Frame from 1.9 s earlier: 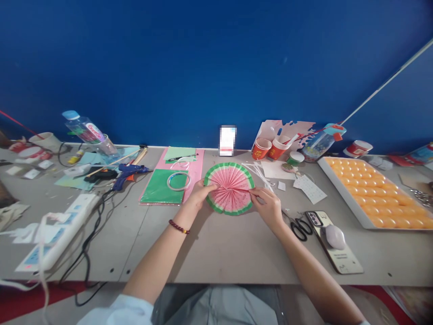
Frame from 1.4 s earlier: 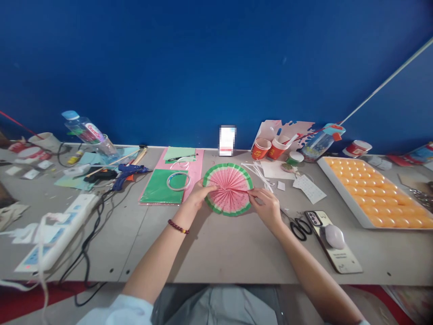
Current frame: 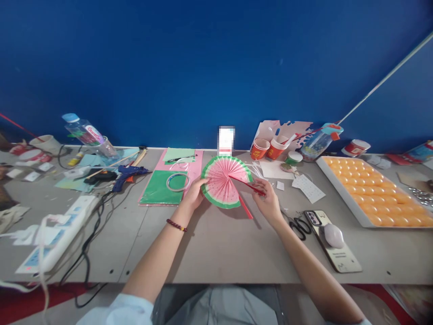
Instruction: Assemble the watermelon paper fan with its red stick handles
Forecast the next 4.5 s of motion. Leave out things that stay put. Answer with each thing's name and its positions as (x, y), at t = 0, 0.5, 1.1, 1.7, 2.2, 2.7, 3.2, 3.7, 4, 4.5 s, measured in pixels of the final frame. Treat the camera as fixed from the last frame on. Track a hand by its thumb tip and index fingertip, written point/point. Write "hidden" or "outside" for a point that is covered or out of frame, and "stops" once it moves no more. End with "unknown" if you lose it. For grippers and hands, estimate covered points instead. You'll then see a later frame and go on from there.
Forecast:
watermelon paper fan with red handles: (227, 181) (231, 188) (236, 195) (238, 202) (237, 206) (236, 208) (234, 220) (236, 216) (244, 190) (245, 179)
left hand: (210, 180)/(212, 175) (218, 186)/(222, 178) (222, 191)/(226, 184) (226, 199)/(231, 188) (228, 199)/(233, 187) (231, 196)/(236, 190) (240, 202)/(245, 202) (236, 195)/(235, 186) (221, 181)/(228, 186) (225, 186)/(227, 187)
right hand: (253, 191)/(255, 180) (261, 185)/(262, 179) (252, 192)/(251, 193) (255, 196)/(252, 199) (261, 192)/(257, 189) (259, 194)/(247, 192) (246, 199)/(242, 198) (247, 197)/(243, 199) (266, 182)/(261, 183) (269, 185)/(268, 187)

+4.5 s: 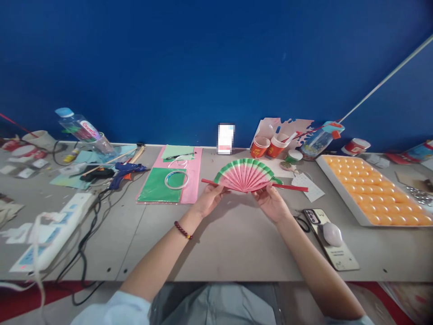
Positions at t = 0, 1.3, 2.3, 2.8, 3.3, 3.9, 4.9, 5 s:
watermelon paper fan with red handles: (245, 177) (236, 188) (236, 216) (233, 215) (233, 215) (240, 181) (233, 174) (232, 175)
left hand: (224, 184)/(226, 185) (221, 183)/(222, 185) (246, 211)/(254, 208) (238, 195)/(238, 206) (238, 194)/(239, 205) (220, 179)/(225, 183) (221, 187)/(225, 183) (224, 191)/(229, 186)
right hand: (268, 184)/(267, 186) (253, 194)/(249, 193) (242, 213)/(237, 211) (233, 205)/(231, 204) (233, 204)/(231, 204) (257, 185)/(255, 189) unknown

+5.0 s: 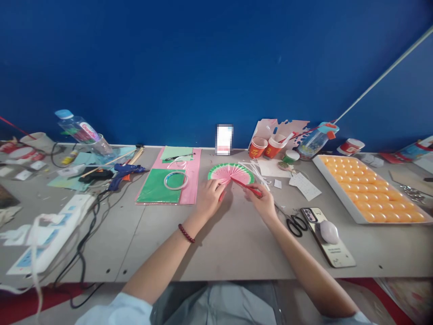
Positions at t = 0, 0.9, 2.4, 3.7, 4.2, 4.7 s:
watermelon paper fan with red handles: (231, 175) (228, 178) (232, 182) (235, 179) (276, 173) (281, 181)
left hand: (223, 191)/(228, 187) (243, 215)/(243, 197) (225, 198)/(225, 200) (222, 190)/(224, 186) (213, 182)/(215, 180) (223, 193)/(227, 192)

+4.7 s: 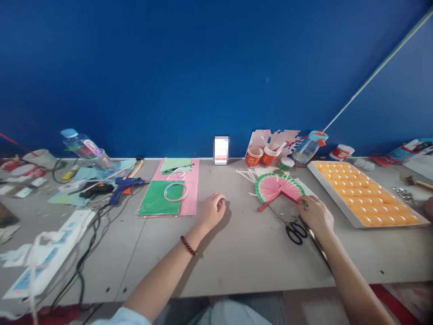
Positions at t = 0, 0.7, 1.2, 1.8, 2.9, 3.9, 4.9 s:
watermelon paper fan with red handles: (279, 189) (293, 184) (282, 193) (288, 194) stops
left hand: (223, 202)/(226, 202) (223, 203)/(226, 203) (194, 196)/(189, 186) (177, 196)/(180, 194) (172, 192)/(175, 190) (177, 193)/(178, 191) (200, 178)/(203, 171)
right hand: (300, 203)/(298, 200) (317, 196)/(315, 194) (290, 197)/(292, 191) (203, 191)/(195, 190) (187, 203)/(188, 184) (197, 182)/(186, 179) (216, 184)/(206, 187)

